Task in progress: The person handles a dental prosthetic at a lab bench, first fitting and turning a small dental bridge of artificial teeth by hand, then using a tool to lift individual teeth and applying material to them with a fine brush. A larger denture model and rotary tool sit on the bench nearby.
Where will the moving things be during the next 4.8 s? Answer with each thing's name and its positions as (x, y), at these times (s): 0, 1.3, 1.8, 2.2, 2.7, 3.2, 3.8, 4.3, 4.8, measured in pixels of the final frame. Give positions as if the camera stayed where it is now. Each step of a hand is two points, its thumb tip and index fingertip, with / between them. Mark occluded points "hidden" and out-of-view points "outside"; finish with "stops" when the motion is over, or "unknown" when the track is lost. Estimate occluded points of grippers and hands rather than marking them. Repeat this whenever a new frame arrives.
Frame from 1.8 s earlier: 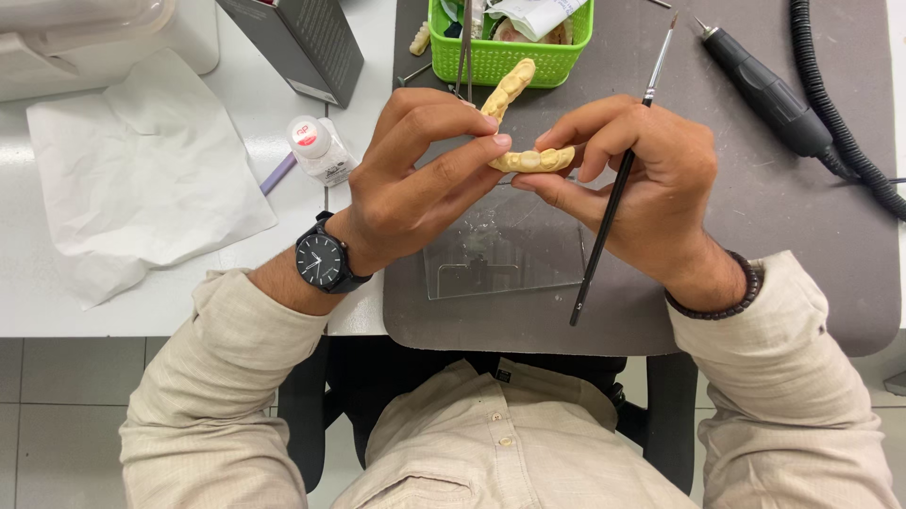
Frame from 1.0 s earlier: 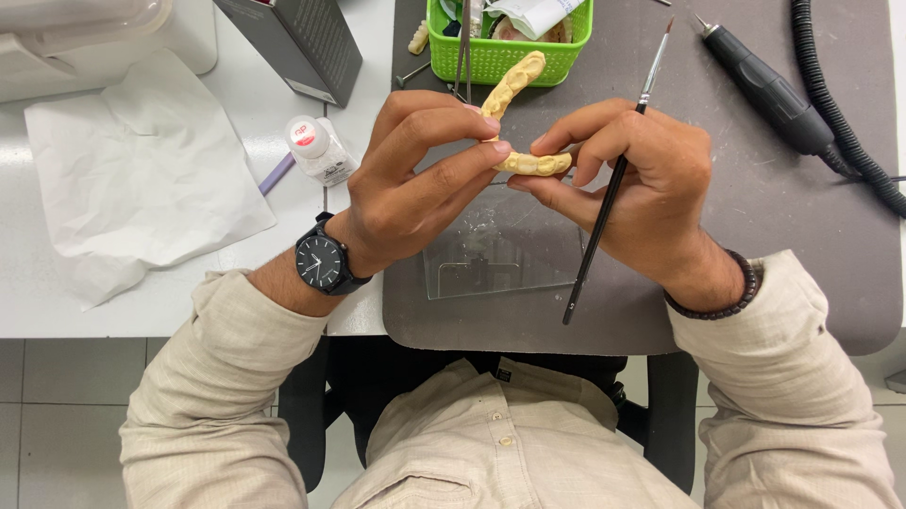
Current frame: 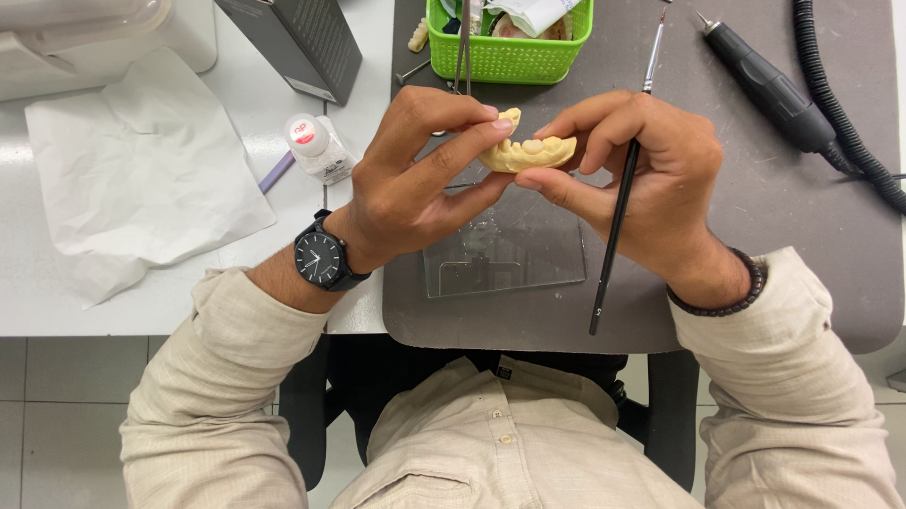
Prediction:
yellow dental arch model: (524, 151) (522, 147) (524, 145) (525, 145) (521, 139) (526, 143) (602, 85) (633, 115) (633, 115)
fine black-handled brush: (628, 170) (629, 168) (631, 166) (624, 169) (617, 164) (610, 163) (640, 122) (651, 138) (629, 180)
small ivory tooth crown: (532, 146) (531, 145) (532, 139) (535, 139) (522, 151) (479, 102) (425, 40) (467, 74) (522, 154)
left hand: (514, 170)/(506, 125) (509, 172)/(502, 134) (512, 170)/(507, 124) (516, 173)/(511, 124) (505, 171)/(522, 128) (507, 163)/(520, 137) (398, 56)/(430, 53) (441, 89)/(471, 85) (499, 156)/(521, 162)
right hand: (529, 175)/(589, 163) (533, 170)/(593, 145) (536, 168)/(595, 155) (529, 163)/(575, 153) (533, 164)/(586, 158) (524, 160)/(578, 156) (592, 114)/(641, 107) (570, 119)/(644, 121) (526, 170)/(611, 184)

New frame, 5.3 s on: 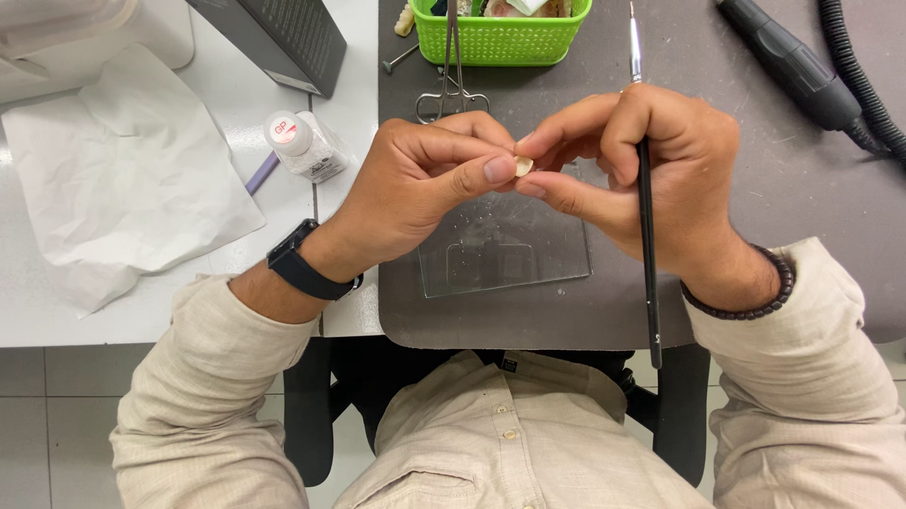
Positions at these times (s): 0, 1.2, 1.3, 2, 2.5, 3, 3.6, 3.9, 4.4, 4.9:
yellow dental arch model: hidden (564, 146) (551, 196) (548, 215) (541, 202) (541, 213) (540, 211) (539, 210) (538, 190) (526, 155)
fine black-handled brush: (644, 184) (649, 163) (629, 193) (623, 212) (643, 203) (643, 204) (641, 198) (639, 197) (649, 183) (646, 162)
small ivory tooth crown: (522, 165) hidden hidden hidden hidden hidden hidden hidden (552, 199) (540, 151)
left hand: (500, 171)/(521, 173) (514, 183)/(519, 159) (517, 204)/(529, 186) (522, 251)/(536, 239) (533, 250)/(549, 223) (537, 245)/(557, 208) (533, 238)/(552, 211) (533, 238)/(550, 205) (522, 198)/(535, 162) (506, 170)/(518, 133)
right hand: (532, 171)/(623, 174) (585, 187)/(634, 134) (562, 230)/(626, 171) (553, 256)/(620, 193) (565, 236)/(625, 183) (563, 233)/(626, 177) (557, 230)/(615, 176) (558, 227)/(615, 176) (562, 222)/(609, 171) (542, 184)/(557, 143)

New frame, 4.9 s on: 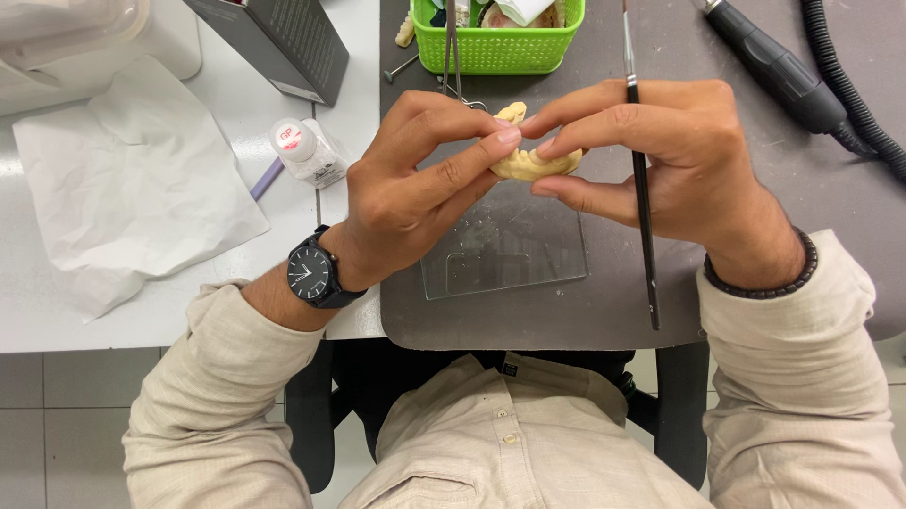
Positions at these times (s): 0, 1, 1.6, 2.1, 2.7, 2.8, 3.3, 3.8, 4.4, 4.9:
fine black-handled brush: (640, 164) (649, 171) (649, 172) (636, 171) (654, 175) (654, 176) (789, 112) (670, 178) (651, 179) (629, 172)
small ivory tooth crown: (537, 156) (535, 165) hidden hidden (542, 171) (542, 172) (617, 73) (545, 169) (536, 159) (539, 153)
left hand: (504, 175)/(516, 138) (496, 174)/(516, 155) (499, 184)/(526, 160) (506, 180)/(520, 151) (501, 188)/(528, 165) (505, 188)/(531, 165) (504, 183)/(526, 160) (501, 187)/(525, 160) (496, 175)/(517, 150) (499, 170)/(516, 147)
right hand: (540, 187)/(553, 147) (546, 177)/(560, 141) (544, 171)/(549, 139) (527, 192)/(533, 153) (556, 177)/(566, 152) (548, 178)/(560, 150) (653, 61)/(647, 50) (555, 173)/(560, 142) (548, 198)/(553, 144) (533, 189)/(543, 155)

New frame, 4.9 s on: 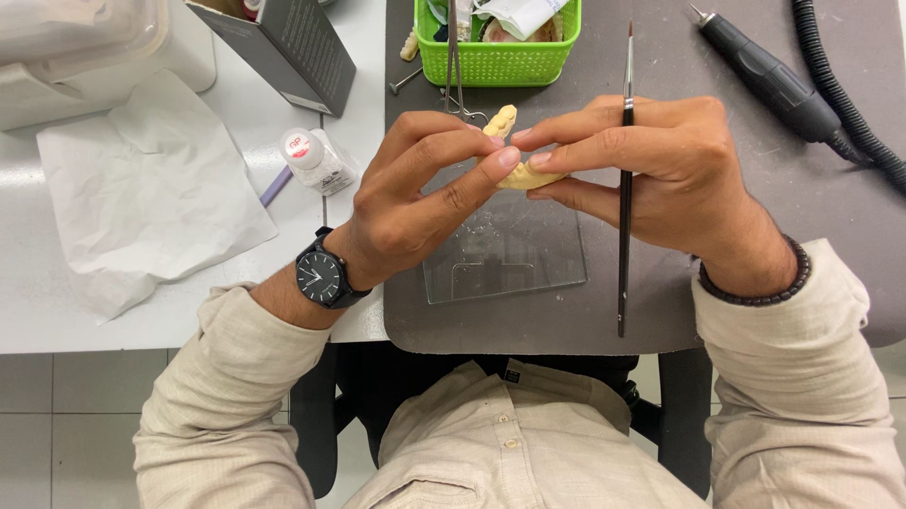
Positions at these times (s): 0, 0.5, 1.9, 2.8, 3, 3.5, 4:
yellow dental arch model: (521, 170) (523, 168) (525, 166) (634, 90) (640, 81) stops
fine black-handled brush: (626, 180) (637, 166) (625, 165) (686, 111) (631, 156) (650, 72) (614, 183)
left hand: (500, 178)/(516, 155) (498, 179)/(515, 160) (519, 210)/(513, 163) (469, 121)/(461, 103) (464, 117)/(460, 104) (457, 119)/(462, 103) (455, 119)/(459, 103)
right hand: (532, 196)/(541, 163) (542, 187)/(565, 155) (544, 186)/(556, 152) (683, 121)/(661, 93) (648, 161)/(611, 145) (665, 130)/(610, 120) (584, 205)/(583, 179)

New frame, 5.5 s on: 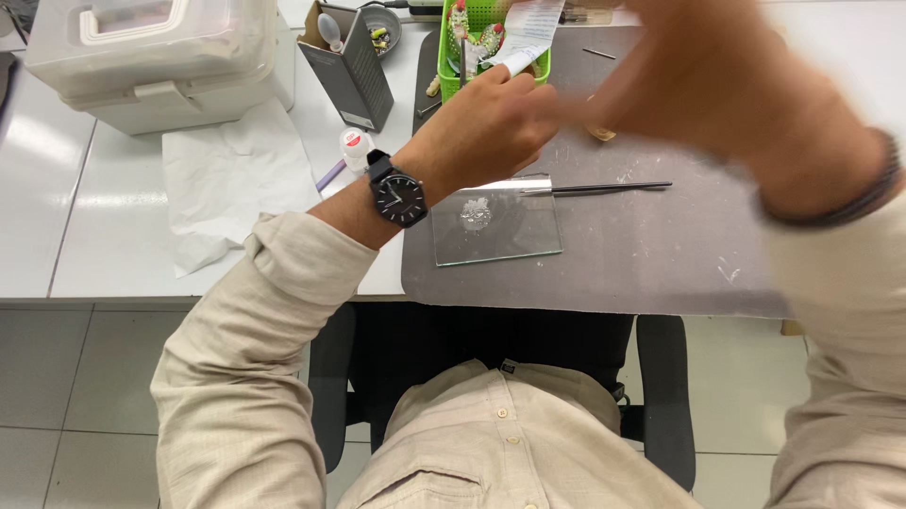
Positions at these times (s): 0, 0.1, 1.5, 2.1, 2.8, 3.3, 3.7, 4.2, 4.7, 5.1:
left hand: (533, 132)/(528, 129) (551, 170)/(536, 139) (535, 200)/(538, 150) (576, 396)/(544, 383) outside/(501, 265) (563, 456)/(532, 247) outside/(627, 368) (567, 452)/(536, 380) (472, 356)/(418, 374) outside/(601, 443)
right hand: (494, 204)/(451, 128) (458, 246)/(406, 165) (422, 251)/(383, 210) (534, 383)/(495, 192) outside/(444, 416) outside/(473, 394) (772, 460)/(592, 243) (612, 337)/(598, 285) (588, 374)/(667, 381) outside/(523, 445)

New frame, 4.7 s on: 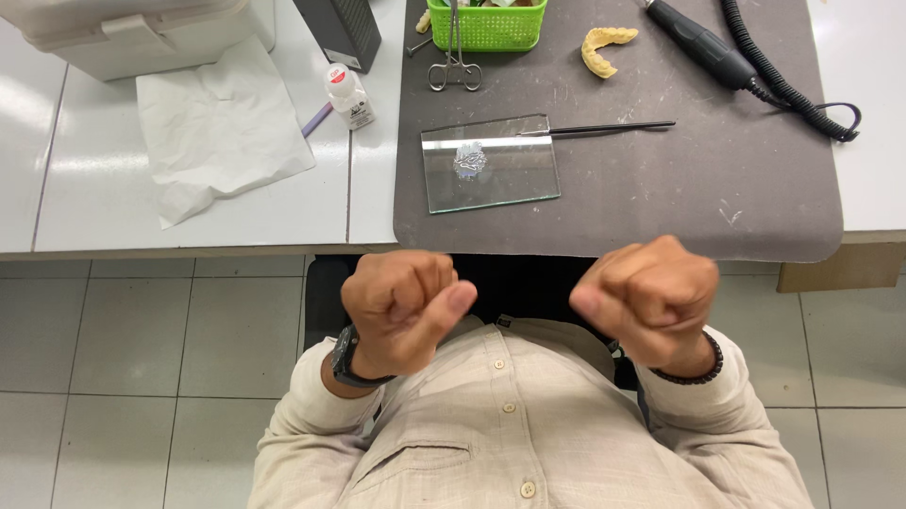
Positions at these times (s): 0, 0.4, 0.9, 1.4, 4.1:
left hand: (464, 297)/(411, 317) (573, 443)/(593, 378) (496, 464)/(582, 377) (577, 467)/(629, 373) unknown
right hand: (582, 314)/(661, 321) (527, 473)/(518, 393) (506, 446)/(497, 413) (561, 467)/(514, 403) (672, 174)/(687, 167)

